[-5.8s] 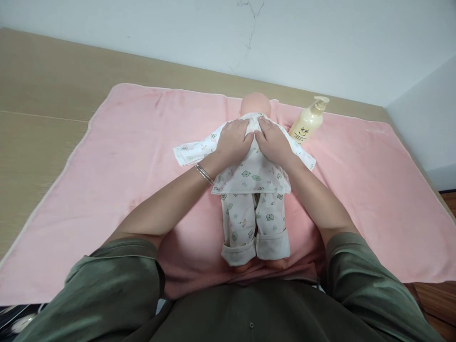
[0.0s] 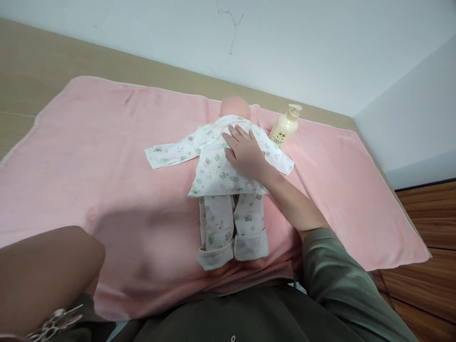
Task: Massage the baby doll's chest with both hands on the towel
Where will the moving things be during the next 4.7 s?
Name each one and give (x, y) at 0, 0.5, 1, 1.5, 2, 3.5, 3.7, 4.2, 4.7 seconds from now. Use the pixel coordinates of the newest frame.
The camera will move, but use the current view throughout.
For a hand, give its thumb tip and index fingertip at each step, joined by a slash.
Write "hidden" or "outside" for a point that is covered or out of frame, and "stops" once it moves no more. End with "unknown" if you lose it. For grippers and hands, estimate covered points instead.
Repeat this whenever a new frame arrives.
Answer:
right hand: (229, 148)/(221, 135) (229, 148)/(221, 135) (269, 117)/(265, 97) (282, 106)/(277, 110) (275, 117)/(278, 110) (248, 209)/(260, 93) (270, 195)/(279, 73) unknown

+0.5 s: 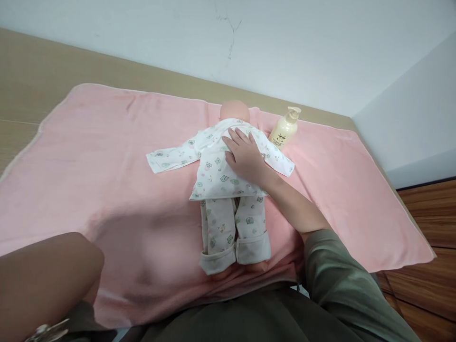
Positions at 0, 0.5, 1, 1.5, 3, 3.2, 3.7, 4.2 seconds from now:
right hand: (229, 152)/(221, 139) (269, 120)/(264, 101) (281, 109)/(277, 112) (275, 120)/(277, 113) (250, 215)/(259, 101) (271, 201)/(277, 81) unknown

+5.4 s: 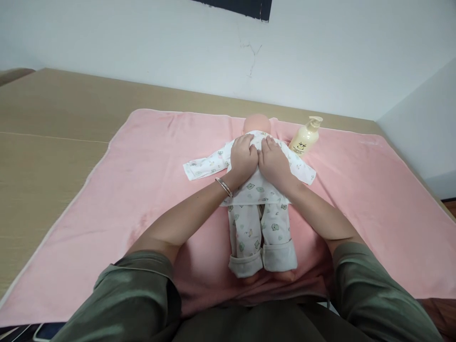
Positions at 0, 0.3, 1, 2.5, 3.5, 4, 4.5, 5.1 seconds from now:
left hand: (250, 146)/(255, 136) (249, 146)/(255, 138) (252, 147)/(255, 142) (258, 154)/(256, 141) (252, 149)/(251, 138) (254, 150)/(255, 140) stops

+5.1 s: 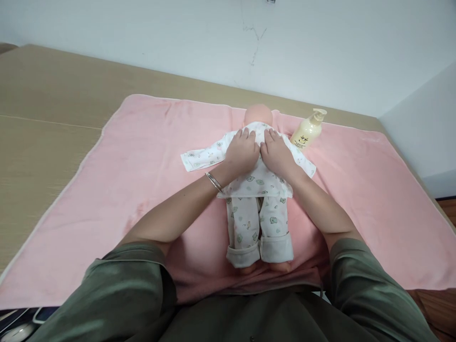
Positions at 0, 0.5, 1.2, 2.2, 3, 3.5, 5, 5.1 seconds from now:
left hand: (255, 144)/(256, 137) (253, 141)/(252, 131) (258, 148)/(252, 135) (255, 146)/(248, 135) (253, 143)/(254, 131) (252, 143)/(254, 132) (287, 91)/(300, 98) (289, 93)/(303, 101)
right hand: (262, 145)/(264, 132) (263, 142)/(261, 129) (262, 143)/(262, 128) (262, 143)/(262, 131) (264, 141)/(259, 130) (260, 143)/(256, 128) (309, 109)/(309, 98) (306, 111)/(304, 102)

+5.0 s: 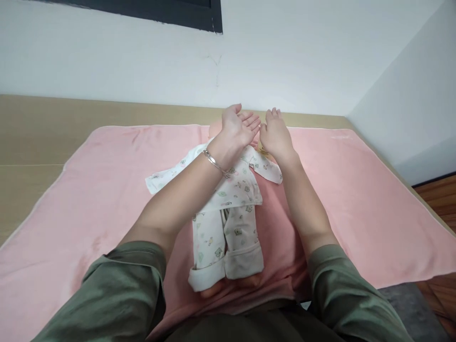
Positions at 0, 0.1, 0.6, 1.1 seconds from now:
left hand: (239, 106)/(256, 110) (243, 107)/(261, 111) (235, 118)/(253, 121) (186, 136)/(223, 135)
right hand: (261, 119)/(263, 109) (260, 121)/(260, 113) stops

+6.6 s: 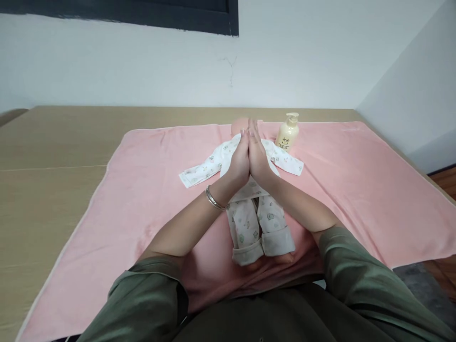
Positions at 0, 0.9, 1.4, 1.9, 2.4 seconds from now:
left hand: (239, 130)/(262, 123) (236, 151)/(241, 142) stops
right hand: (246, 128)/(244, 116) (245, 157)/(245, 144) (247, 157)/(240, 142) (249, 149)/(244, 139) (248, 158)/(243, 145)

